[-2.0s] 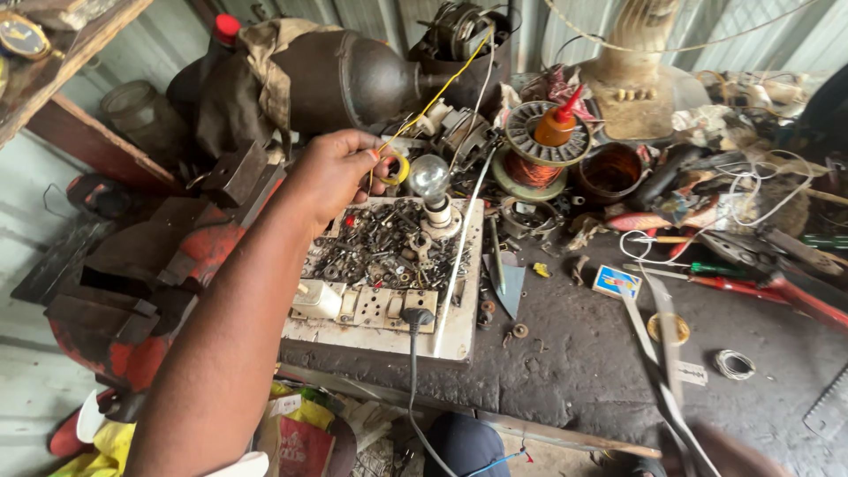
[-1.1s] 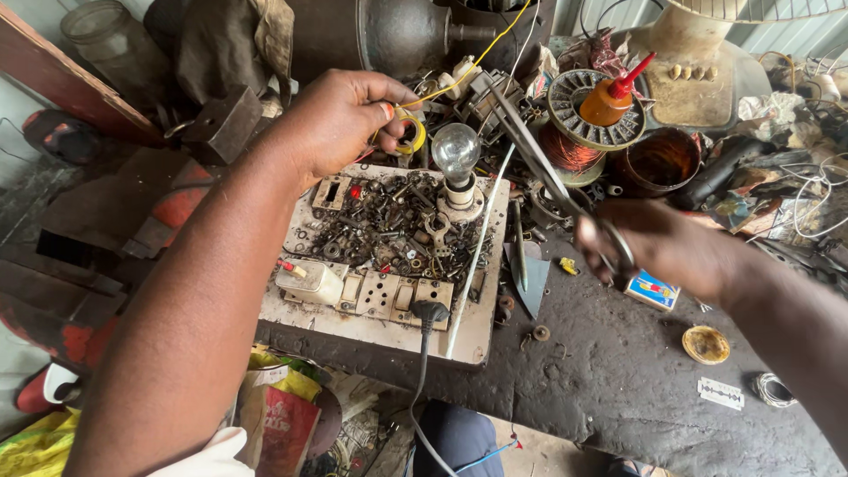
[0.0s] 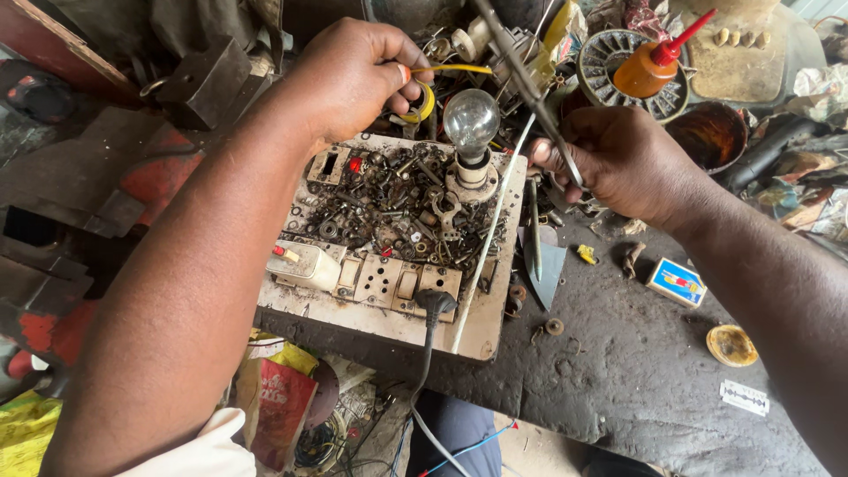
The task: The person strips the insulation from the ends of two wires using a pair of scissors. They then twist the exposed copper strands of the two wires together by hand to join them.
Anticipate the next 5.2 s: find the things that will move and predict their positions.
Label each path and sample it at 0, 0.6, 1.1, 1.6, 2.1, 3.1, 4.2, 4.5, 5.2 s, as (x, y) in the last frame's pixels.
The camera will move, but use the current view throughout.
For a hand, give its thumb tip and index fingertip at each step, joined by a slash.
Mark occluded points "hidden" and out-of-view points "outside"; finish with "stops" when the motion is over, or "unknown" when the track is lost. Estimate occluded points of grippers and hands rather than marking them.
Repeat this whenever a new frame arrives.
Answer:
large metal scissors: (529, 90) (677, 464) outside outside outside outside outside outside outside
short yellow wire: (441, 68) (679, 303) outside outside outside hidden outside outside outside
left hand: (406, 70)/(424, 75) (703, 363)/(720, 351) outside outside outside outside outside outside outside
right hand: (531, 149)/(553, 167) outside/(648, 468) outside outside outside outside outside outside outside

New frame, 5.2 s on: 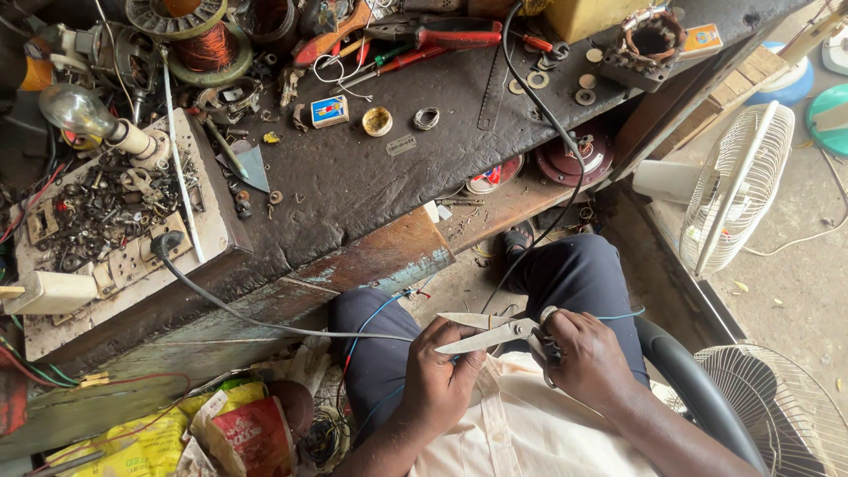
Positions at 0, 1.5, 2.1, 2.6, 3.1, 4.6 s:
large metal scissors: (519, 329) (708, 276) (613, 276) (595, 260) (633, 257) (499, 326)
thin blue wire: (612, 317) (612, 317) (526, 343) (518, 335) (525, 334) (557, 318)
left hand: (484, 342)/(489, 329) (498, 355)/(505, 353) (510, 350)/(507, 342) (517, 353)/(516, 344) (466, 330)/(472, 322) (480, 338)/(474, 325)
right hand: (543, 354)/(552, 333) (663, 255)/(678, 259) (532, 346)/(537, 321) (539, 347)/(544, 335) (567, 333)/(566, 319) (513, 405)/(539, 345)

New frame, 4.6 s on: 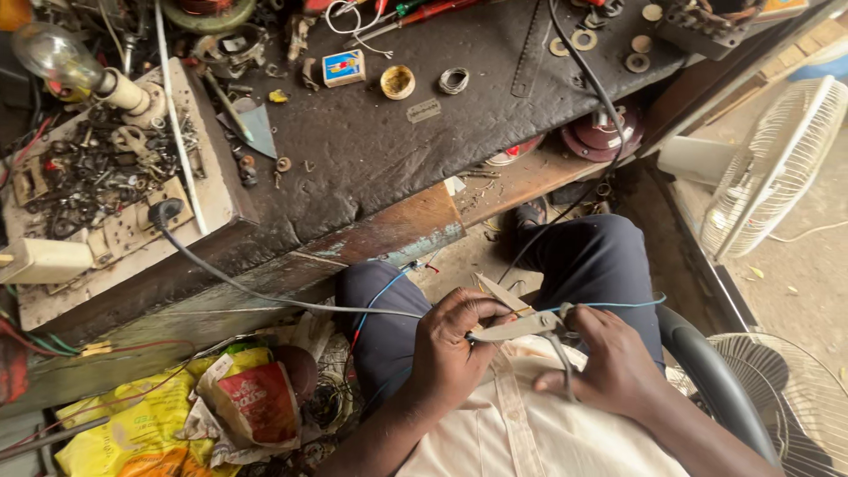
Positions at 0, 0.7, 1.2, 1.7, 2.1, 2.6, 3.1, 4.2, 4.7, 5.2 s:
large metal scissors: (543, 321) (543, 316) (653, 219) (579, 70) (539, 80) stops
short yellow wire: (517, 314) (521, 307) hidden hidden hidden hidden hidden hidden (555, 302) hidden
grey cable with red inner wire: (600, 179) (600, 179) (600, 179) (600, 179) (600, 179) (600, 179) (597, 170) (584, 171) (553, 203) (555, 221)
left hand: (510, 324)/(505, 311) (517, 328)/(519, 315) (514, 334)/(512, 330) (501, 343)/(505, 332) (383, 356)/(386, 348) (387, 348)/(386, 339) (446, 322)/(446, 317) (455, 313)/(452, 310) (548, 312)/(544, 306) (568, 343)/(559, 339)
right hand: (536, 391)/(566, 330) (549, 332)/(574, 331) (612, 278)/(639, 275) (606, 116)/(615, 114) (532, 190)/(533, 168) (602, 271)/(601, 259) (496, 286)/(481, 291) (510, 288)/(508, 286) (570, 322)/(563, 311) (577, 338)/(573, 336)

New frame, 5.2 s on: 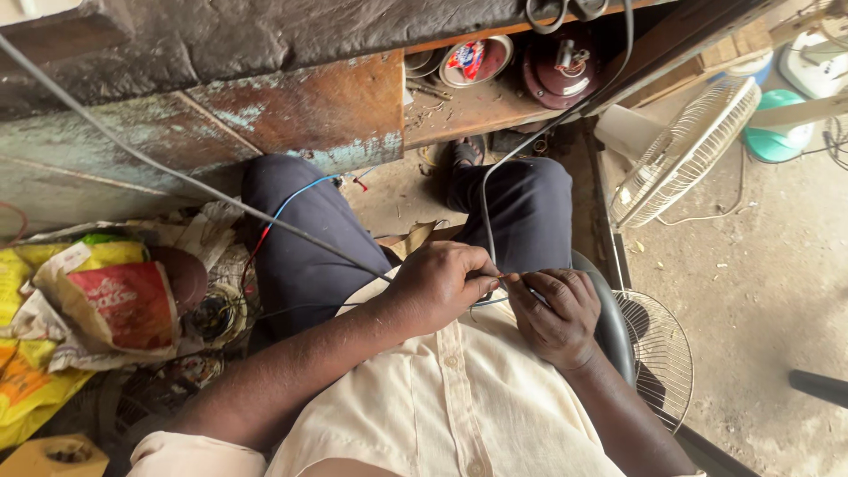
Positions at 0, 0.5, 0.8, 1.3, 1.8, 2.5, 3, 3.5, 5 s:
grey cable with red inner wire: (537, 135) (529, 145) (529, 144) (528, 140) (524, 104) (520, 96) (506, 100) (508, 89) (527, 77)
left hand: (498, 284)/(489, 278) (493, 283)/(485, 280) (492, 285)/(482, 282) (484, 276)/(488, 269) (488, 273)/(493, 257) (489, 261)/(491, 244) (484, 255)/(484, 241) (481, 255)/(484, 239) (472, 251)/(477, 231)
right hand: (508, 280)/(507, 276) (499, 282)/(499, 281) (501, 279)/(503, 276) (494, 285)/(501, 276) (495, 280)/(501, 272) (501, 270)/(513, 263) (501, 261)/(492, 266) (497, 270)/(506, 255) (492, 254)/(485, 257)

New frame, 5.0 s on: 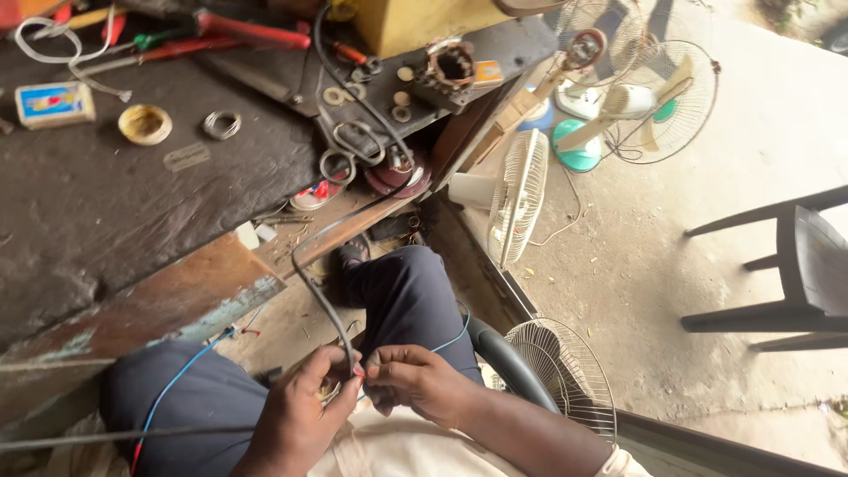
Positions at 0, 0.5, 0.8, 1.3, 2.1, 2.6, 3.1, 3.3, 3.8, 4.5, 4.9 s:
grey cable with red inner wire: (327, 229) (352, 237) (354, 236) (358, 240) (358, 246) (352, 245) (355, 237) (347, 230) (352, 235) (346, 238) (342, 240)
left hand: (358, 377)/(354, 357) (349, 377)/(346, 357) (350, 378)/(353, 353) (366, 382)/(366, 362) (368, 386)/(367, 366) (352, 393)/(352, 370) (356, 386)/(353, 368) (350, 386)/(352, 365) (372, 376)/(371, 359) (365, 384)/(363, 371) (365, 383)/(365, 368)
right hand: (379, 369)/(375, 373) (384, 396)/(370, 378) (379, 395)/(382, 381) (401, 391)/(407, 370) (393, 405)/(394, 390) (388, 402)/(396, 373) (377, 412)/(371, 393) (370, 383)/(364, 398) (394, 390)/(393, 372) (396, 366)/(388, 377) (388, 391)/(384, 377)

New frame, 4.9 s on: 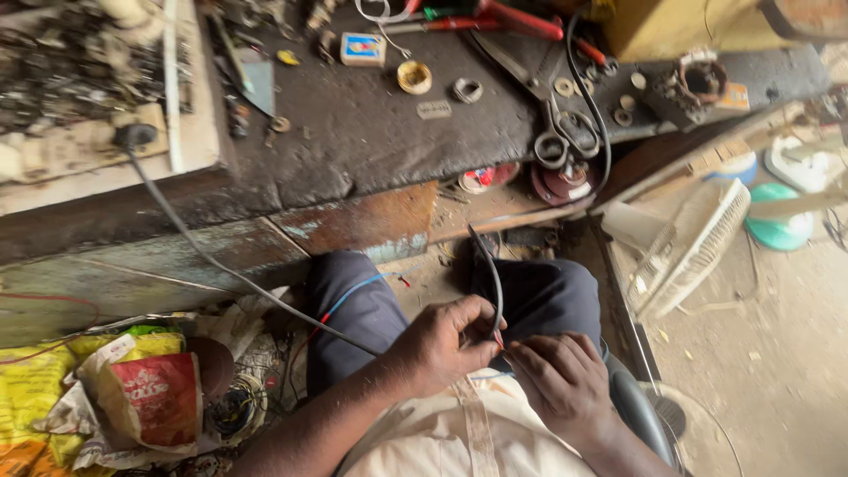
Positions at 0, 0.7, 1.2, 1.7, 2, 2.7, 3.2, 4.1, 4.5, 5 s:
short yellow wire: hidden (483, 377) (484, 352) hidden hidden hidden hidden hidden hidden hidden
grey cable with red inner wire: (510, 216) (530, 231) (528, 227) (489, 250) (514, 230) (530, 226) (526, 265) (527, 274) (546, 249) (533, 234)
left hand: (494, 347)/(497, 334) (500, 355)/(502, 337) (488, 325)/(501, 317) (479, 311)/(491, 309) (474, 324)/(486, 306) (480, 324)/(491, 306) (481, 350)/(493, 330) (495, 370)/(503, 355) (489, 346)/(503, 337) (483, 302)/(492, 294)
right hand: (510, 363)/(515, 346) (515, 371)/(529, 353) (511, 355)/(519, 349) (495, 355)/(498, 333) (496, 351)/(507, 338) (495, 359)/(507, 342) (498, 399)/(510, 388) (491, 415)/(505, 402) (505, 387)/(518, 373) (529, 317)/(529, 301)

